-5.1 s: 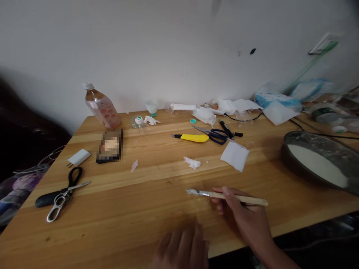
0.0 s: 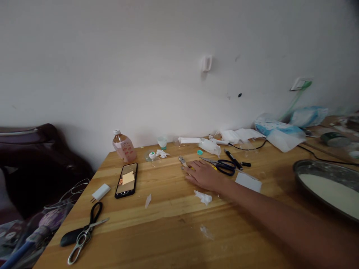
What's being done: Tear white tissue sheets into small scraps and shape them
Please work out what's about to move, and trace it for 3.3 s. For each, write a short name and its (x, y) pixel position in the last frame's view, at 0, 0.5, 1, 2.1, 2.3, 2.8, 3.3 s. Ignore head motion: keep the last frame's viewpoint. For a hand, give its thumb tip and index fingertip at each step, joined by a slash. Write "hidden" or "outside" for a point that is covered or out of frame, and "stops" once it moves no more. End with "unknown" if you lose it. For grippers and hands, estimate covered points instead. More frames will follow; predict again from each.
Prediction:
white tissue sheet: (248, 182) (248, 186) (190, 240) outside outside outside outside
left hand: (160, 173)/(160, 167) (178, 188)/(176, 180) (172, 232)/(165, 209) outside outside outside outside
right hand: (187, 176)/(186, 169) (245, 196)/(243, 194) (199, 217)/(192, 218) outside outside outside outside

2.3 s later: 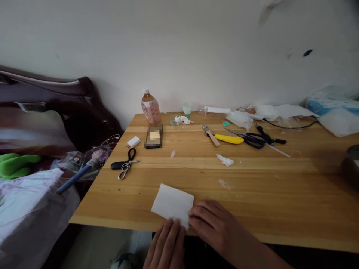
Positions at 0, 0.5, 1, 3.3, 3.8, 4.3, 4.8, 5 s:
white tissue sheet: (173, 205) (173, 205) (173, 204) (183, 203) (186, 204) (189, 202) stops
left hand: (175, 244)/(184, 230) (173, 247)/(184, 230) (176, 235)/(185, 222) unknown
right hand: (194, 226)/(189, 226) (194, 226)/(189, 228) (196, 226)/(189, 227) (197, 225)/(191, 226) (197, 226)/(189, 233) (198, 225)/(192, 231) (196, 224)/(189, 228) (196, 224)/(189, 227)

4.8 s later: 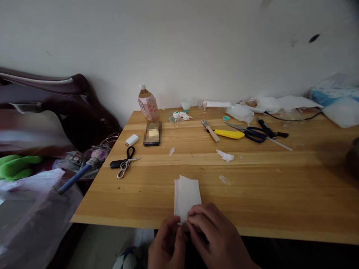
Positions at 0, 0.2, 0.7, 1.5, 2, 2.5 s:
white tissue sheet: (187, 199) (188, 198) (188, 199) (189, 200) (189, 204) (183, 211)
left hand: (184, 223)/(180, 220) (186, 223)/(182, 221) (186, 222)/(185, 223) (191, 222)/(191, 228) (184, 221)/(183, 224) (165, 222)/(166, 224)
right hand: (195, 221)/(188, 225) (195, 222)/(188, 224) (193, 224)/(183, 220) (195, 227)/(186, 220) (200, 218)/(196, 219) (204, 213)/(200, 219)

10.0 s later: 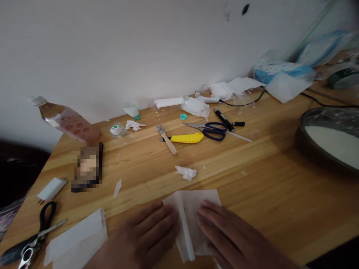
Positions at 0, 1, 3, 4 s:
left hand: (164, 244)/(183, 230) (175, 227)/(185, 200) (168, 210)/(189, 196) (181, 217)/(192, 196)
right hand: (213, 240)/(198, 222) (212, 246)/(201, 220) (203, 229)/(196, 221) (205, 225)/(202, 222)

